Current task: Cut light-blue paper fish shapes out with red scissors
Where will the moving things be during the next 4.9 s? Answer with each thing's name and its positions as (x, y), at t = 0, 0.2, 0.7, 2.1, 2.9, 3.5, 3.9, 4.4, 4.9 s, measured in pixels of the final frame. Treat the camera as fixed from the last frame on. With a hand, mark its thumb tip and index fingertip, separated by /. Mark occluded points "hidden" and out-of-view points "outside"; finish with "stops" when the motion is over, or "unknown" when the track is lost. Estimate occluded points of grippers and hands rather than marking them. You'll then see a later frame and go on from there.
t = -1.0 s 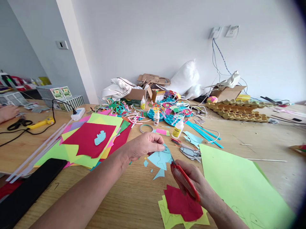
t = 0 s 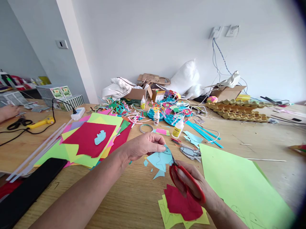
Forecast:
red-handled scissors: (184, 176) (183, 176) (182, 176) (184, 177) (195, 157) (201, 157) (199, 158) (199, 160) (198, 161)
light-blue paper piece with fish drawing: (161, 158) (161, 158) (161, 158) (161, 159) (175, 155) (173, 150) stops
left hand: (170, 150)/(164, 150) (170, 150)/(164, 149) (170, 149)/(163, 150) (170, 151)/(164, 151) (177, 143)/(177, 148) (177, 153)/(172, 156) (177, 157)/(171, 159) stops
right hand: (173, 166)/(180, 183) (172, 166)/(180, 183) (169, 166)/(178, 180) (170, 166)/(181, 180) (181, 156)/(187, 155) (185, 155)/(191, 154) (182, 156)/(190, 153) (182, 158)/(190, 157) (182, 158)/(188, 158)

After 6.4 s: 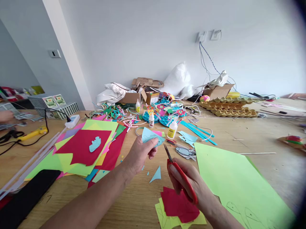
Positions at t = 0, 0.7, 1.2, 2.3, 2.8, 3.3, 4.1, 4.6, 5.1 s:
light-blue paper piece with fish drawing: (152, 137) (156, 140) (156, 140) (155, 140) (154, 140) (153, 140) (154, 141) stops
left hand: (159, 139)/(155, 146) (164, 143)/(161, 151) (164, 144)/(162, 152) (164, 145)/(160, 150) (163, 145)/(158, 151) (162, 147)/(156, 151) (162, 150)/(155, 153) (161, 151)/(154, 154) (162, 152)/(154, 155)
right hand: (167, 162)/(177, 180) (169, 160)/(176, 179) (169, 160)/(176, 178) (169, 160)/(176, 177) (167, 161)/(175, 179) (167, 162)/(175, 179) (164, 164)/(175, 180) (165, 167)/(174, 180) (165, 168)/(173, 181)

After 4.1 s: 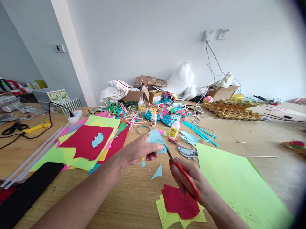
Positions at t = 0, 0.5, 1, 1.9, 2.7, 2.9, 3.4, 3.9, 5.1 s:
light-blue paper piece with fish drawing: (157, 139) (157, 140) (158, 141) (161, 139) (164, 142) stops
left hand: (166, 148)/(158, 150) (165, 149)/(157, 152) (166, 150)/(157, 153) (166, 141)/(157, 145) (170, 144)/(162, 150) (169, 145)/(161, 149) (172, 144)/(162, 151) (171, 144)/(163, 151) (169, 145)/(160, 150)

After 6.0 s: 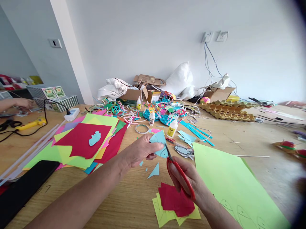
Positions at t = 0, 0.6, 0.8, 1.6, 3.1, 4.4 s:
right hand: (167, 161)/(174, 177) (163, 163)/(172, 178) (163, 163)/(172, 179) (164, 166)/(174, 178) (168, 162)/(173, 179) (162, 165)/(172, 180)

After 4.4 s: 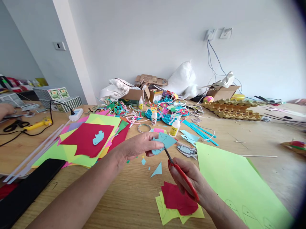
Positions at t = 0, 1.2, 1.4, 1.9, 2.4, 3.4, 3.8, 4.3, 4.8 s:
left hand: (166, 146)/(161, 149) (171, 144)/(167, 147) (171, 145)/(167, 147) (172, 145)/(167, 148) (172, 144)/(168, 147) (172, 146)/(168, 149) (171, 147)/(164, 151) (167, 147)/(161, 151) (165, 149)/(159, 153)
right hand: (165, 164)/(175, 179) (171, 162)/(174, 179) (171, 160)/(174, 177) (172, 160)/(174, 176) (172, 160)/(175, 176) (171, 161)/(175, 177) (170, 162)/(176, 179) (169, 163)/(172, 178) (167, 165)/(172, 180)

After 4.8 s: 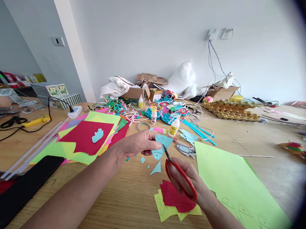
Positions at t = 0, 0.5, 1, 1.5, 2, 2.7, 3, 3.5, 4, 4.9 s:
light-blue paper piece with fish drawing: (163, 143) (170, 137) (170, 137) (169, 138) (169, 138) (168, 140) stops
left hand: (165, 147)/(159, 151) (173, 145)/(170, 146) (169, 141)/(166, 145) (169, 142)/(163, 146) (168, 143)/(162, 147) (166, 143)/(161, 146) (164, 145)/(160, 147) (165, 142)/(161, 146) (167, 143)/(163, 144) (168, 142)/(161, 145)
right hand: (167, 163)/(171, 178) (172, 158)/(172, 171) (171, 158)/(175, 173) (172, 158)/(177, 174) (172, 159)/(176, 175) (170, 159)/(176, 174) (166, 162)/(175, 175) (169, 161)/(174, 175) stops

